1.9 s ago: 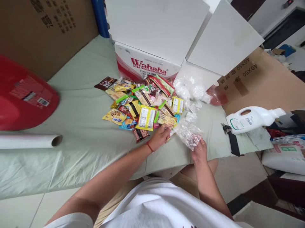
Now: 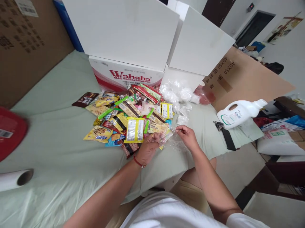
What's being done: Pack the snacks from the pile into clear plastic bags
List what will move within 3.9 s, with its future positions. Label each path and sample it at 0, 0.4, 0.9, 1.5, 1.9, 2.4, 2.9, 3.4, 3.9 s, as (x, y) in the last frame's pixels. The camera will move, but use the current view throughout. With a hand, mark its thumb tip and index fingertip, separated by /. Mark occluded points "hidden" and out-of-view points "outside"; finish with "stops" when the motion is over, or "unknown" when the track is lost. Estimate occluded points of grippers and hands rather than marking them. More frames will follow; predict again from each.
clear plastic bag: (172, 141) (169, 145) (167, 147) (171, 146) (175, 158) (172, 171) (177, 174) (186, 175) (167, 171)
left hand: (162, 145)/(157, 143) (156, 131)/(162, 140) (158, 132)/(156, 140) (157, 132)/(155, 140) (155, 133)/(154, 139) (149, 140)/(147, 143) (147, 180)/(149, 177) (179, 164)/(176, 154) (152, 153)/(150, 159)
right hand: (176, 130)/(175, 130) (179, 134)/(176, 134) (179, 139)/(177, 140) (175, 155)/(176, 157) (172, 185)/(171, 186) (186, 172)/(184, 174) (189, 156)/(188, 155) (188, 158)/(187, 157) (182, 153)/(182, 152)

